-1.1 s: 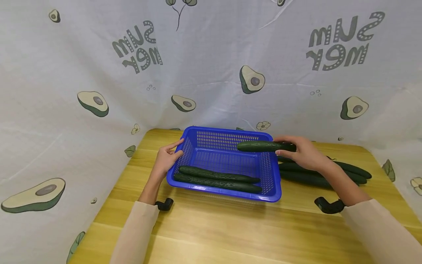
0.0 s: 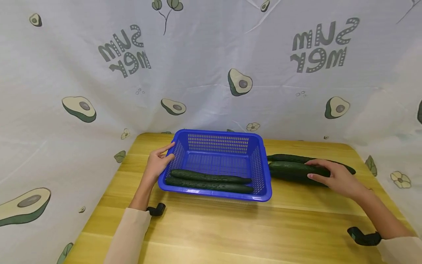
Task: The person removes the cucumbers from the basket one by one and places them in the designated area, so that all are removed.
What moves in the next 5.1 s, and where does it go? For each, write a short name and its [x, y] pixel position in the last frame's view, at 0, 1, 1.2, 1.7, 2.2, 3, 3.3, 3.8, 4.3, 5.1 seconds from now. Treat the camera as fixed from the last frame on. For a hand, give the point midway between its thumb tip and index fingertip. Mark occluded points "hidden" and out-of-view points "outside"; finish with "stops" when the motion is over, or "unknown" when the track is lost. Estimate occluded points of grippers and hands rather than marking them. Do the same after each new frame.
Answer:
dark green cucumber: [311, 172] [314, 185] [313, 185] stops
right hand: [316, 171] [311, 185] [311, 188] [309, 185] [290, 164] [240, 158] [230, 162] [222, 168] [221, 174] [222, 181]

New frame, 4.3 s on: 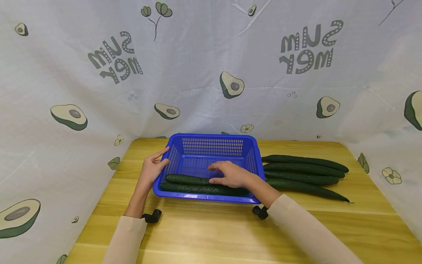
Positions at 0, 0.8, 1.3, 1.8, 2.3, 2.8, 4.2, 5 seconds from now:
dark green cucumber: [205, 181] [205, 182] [212, 171] [212, 163] [231, 158] [254, 159] [313, 173] [315, 194]
right hand: [216, 177] [217, 184] [219, 173] [223, 164] [242, 158] [265, 160] [330, 175] [324, 196]

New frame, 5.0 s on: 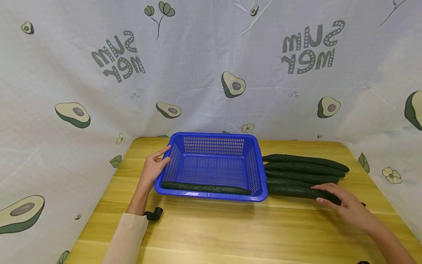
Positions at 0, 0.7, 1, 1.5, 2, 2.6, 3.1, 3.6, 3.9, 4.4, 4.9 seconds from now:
right hand: [324, 195] [320, 201] [316, 193] [292, 171] [265, 165] [230, 172] [214, 178] [212, 186] [213, 190] [214, 193] [212, 182]

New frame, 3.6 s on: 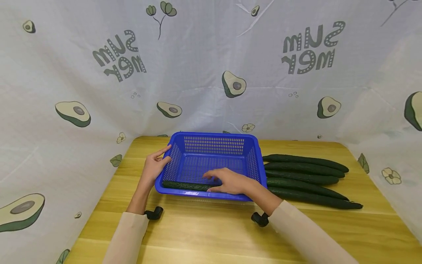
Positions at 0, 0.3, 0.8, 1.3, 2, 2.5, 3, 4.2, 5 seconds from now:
dark green cucumber: [206, 188] [206, 188] [206, 188] [205, 180] [206, 171] [217, 163] [239, 163] [303, 177] [315, 197]
right hand: [212, 186] [213, 190] [214, 192] [213, 181] [214, 173] [227, 164] [248, 165] [316, 179] [325, 198]

